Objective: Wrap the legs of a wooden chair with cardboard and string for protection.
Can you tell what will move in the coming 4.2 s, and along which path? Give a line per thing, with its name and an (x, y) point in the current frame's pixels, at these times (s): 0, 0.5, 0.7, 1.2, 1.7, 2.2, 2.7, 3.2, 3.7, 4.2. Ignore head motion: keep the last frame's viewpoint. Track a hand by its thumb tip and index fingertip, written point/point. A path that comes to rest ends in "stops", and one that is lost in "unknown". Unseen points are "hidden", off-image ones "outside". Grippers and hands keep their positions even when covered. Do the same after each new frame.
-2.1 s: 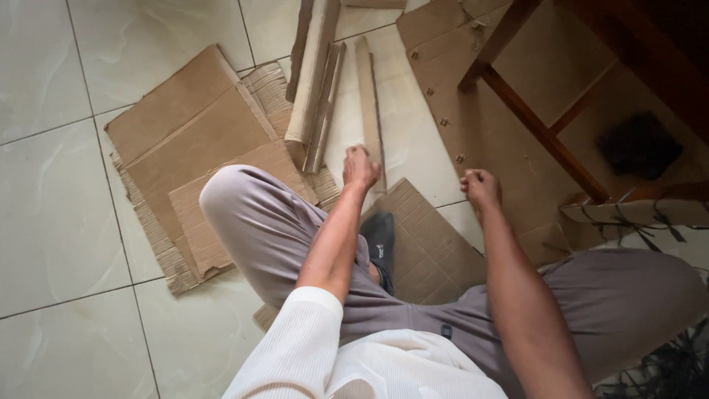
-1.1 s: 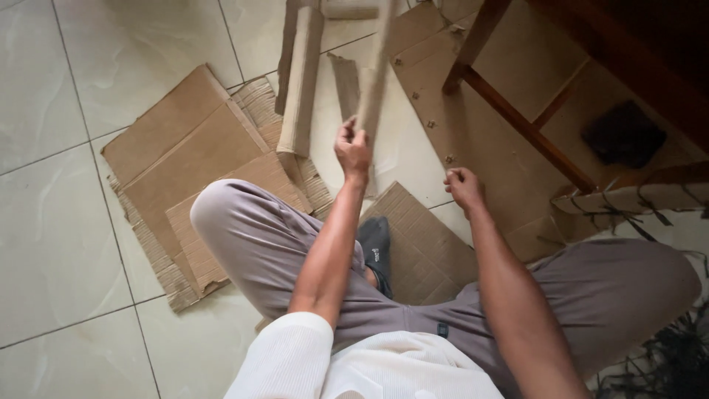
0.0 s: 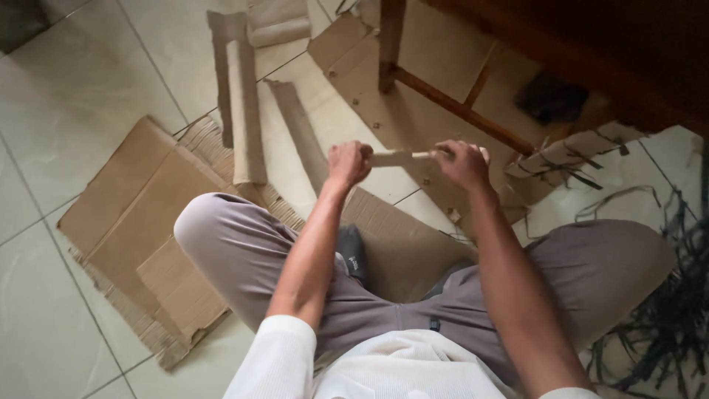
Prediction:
folded corrugated cardboard strip: (408, 157) (435, 123) (437, 120) (450, 116) (451, 119) (454, 125) (451, 137) (451, 139) (440, 130) (440, 130)
left hand: (363, 160)/(370, 157) (393, 109)/(398, 105) (394, 103)/(402, 96) (406, 97)/(403, 89) (418, 117)/(422, 92) (420, 119)/(418, 104) (417, 137)/(412, 123) (418, 145)/(420, 112) (468, 200)/(478, 194) (467, 233)/(473, 228)
right hand: (436, 152)/(443, 143) (469, 156)/(481, 142) (470, 151)/(483, 137) (480, 146)/(485, 128) (478, 151)/(489, 127) (489, 157)/(491, 136) (488, 164)/(489, 141) (477, 167)/(493, 130) (496, 188)/(511, 175) (522, 242)/(538, 244)

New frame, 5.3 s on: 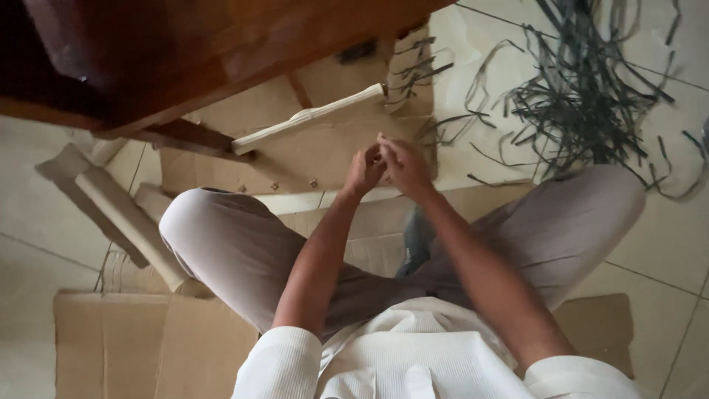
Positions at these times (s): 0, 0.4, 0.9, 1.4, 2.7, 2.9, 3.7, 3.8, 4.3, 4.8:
black string piece: (388, 164) (381, 156) (342, 139) (340, 155) (380, 122) (381, 119) (375, 120) (375, 118) (372, 110) (369, 104)
left hand: (386, 156)/(388, 145) (363, 128)/(371, 130) (308, 120)/(316, 123) (290, 124)/(299, 122) (362, 114)/(358, 88) (365, 112)/(359, 95) (372, 98)/(360, 91) (371, 97)/(359, 90) (367, 89)/(359, 83) (367, 97)/(368, 88)
right hand: (384, 149)/(381, 137) (392, 129)/(378, 128) (368, 148)/(361, 158) (368, 154)/(375, 157) (388, 132)/(389, 142) (390, 121)/(388, 123) (379, 112)/(375, 111) (380, 116)/(374, 114) (380, 120)/(376, 118) (386, 115)/(374, 106)

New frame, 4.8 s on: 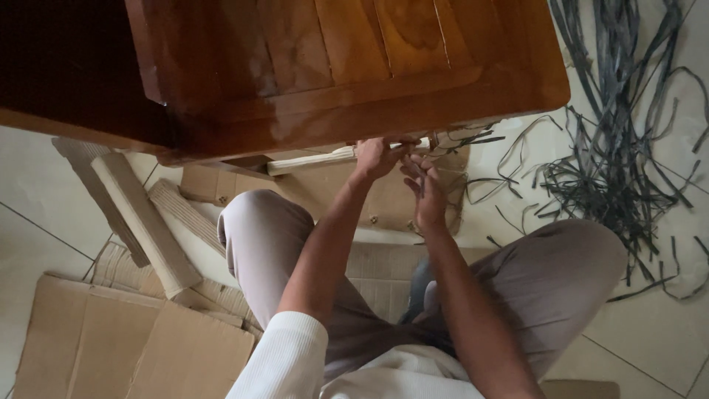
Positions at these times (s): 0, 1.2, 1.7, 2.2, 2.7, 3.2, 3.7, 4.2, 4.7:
left hand: (410, 148)/(412, 139) (413, 151)/(415, 143) (414, 152)/(413, 147) (407, 148)/(408, 139) (407, 148)/(409, 137) (409, 150)/(407, 143) (406, 139)/(400, 130) (395, 134)/(387, 125) (396, 133)/(395, 129)
right hand: (427, 169)/(415, 158) (420, 159)/(426, 157) (420, 152)/(423, 150) (421, 151)/(428, 152) (415, 158)/(417, 153) (420, 147)/(423, 147) (424, 151)/(425, 149) (427, 157)/(426, 163) (424, 163)/(421, 171)

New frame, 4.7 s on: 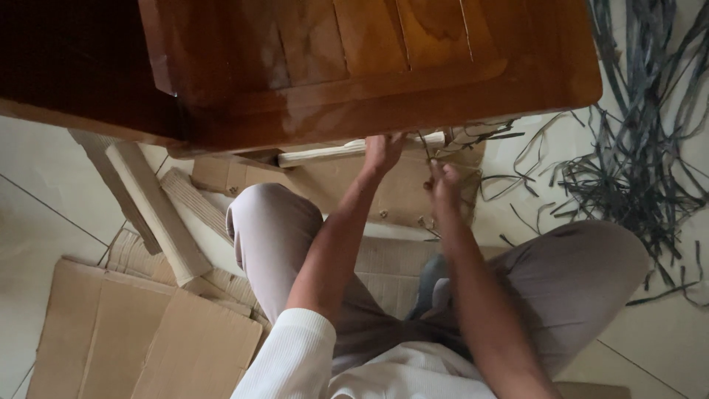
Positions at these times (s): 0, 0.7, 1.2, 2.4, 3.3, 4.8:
left hand: (408, 128)/(407, 124) (417, 134)/(415, 132) (422, 143)/(421, 133) (419, 146)/(420, 137) (420, 145)/(420, 138) (418, 140)/(413, 134)
right hand: (435, 160)/(432, 168) (428, 147)/(424, 142) (428, 143)/(431, 146) (431, 144)/(437, 143) (425, 149)/(427, 143) (426, 158)/(424, 159)

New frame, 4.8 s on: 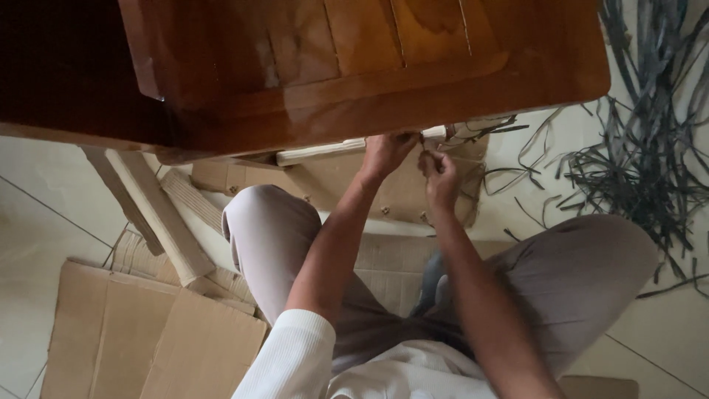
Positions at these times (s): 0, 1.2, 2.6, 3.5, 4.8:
black string piece: hidden hidden (483, 172) (403, 190) (353, 189)
left hand: (419, 135)/(414, 129) (421, 148)/(414, 146) (410, 207)/(406, 199) (408, 176)/(414, 180) (326, 147)/(330, 146)
right hand: (427, 154)/(425, 154) (421, 169)/(420, 169) (461, 189)/(473, 181) (408, 198)/(410, 193) (380, 209)/(384, 209)

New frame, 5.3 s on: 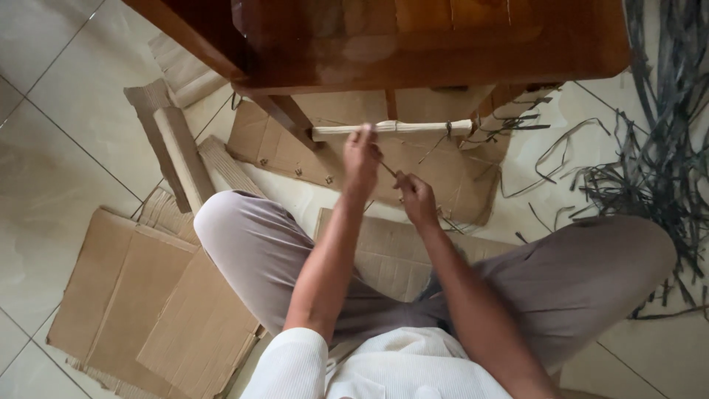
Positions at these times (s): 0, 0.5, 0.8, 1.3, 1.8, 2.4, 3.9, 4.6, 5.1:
black string piece: (388, 168) (383, 185) (408, 150) (378, 150) (400, 143) (405, 151) (418, 124) (408, 134) (409, 129)
left hand: (369, 127)/(370, 129) (368, 128)/(371, 128) (404, 141)/(406, 144) (378, 101)/(377, 101) (404, 115)/(402, 109) (411, 118)/(399, 108) (407, 120)/(410, 113) (407, 120)/(409, 115) (407, 113)/(406, 109)
right hand: (401, 174)/(396, 183) (416, 179)/(418, 185) (407, 169)/(402, 171) (391, 183)/(394, 190) (409, 140)/(401, 139) (410, 138)/(410, 140) (420, 101)/(418, 107) (421, 135)/(419, 133) (410, 142)/(402, 138)

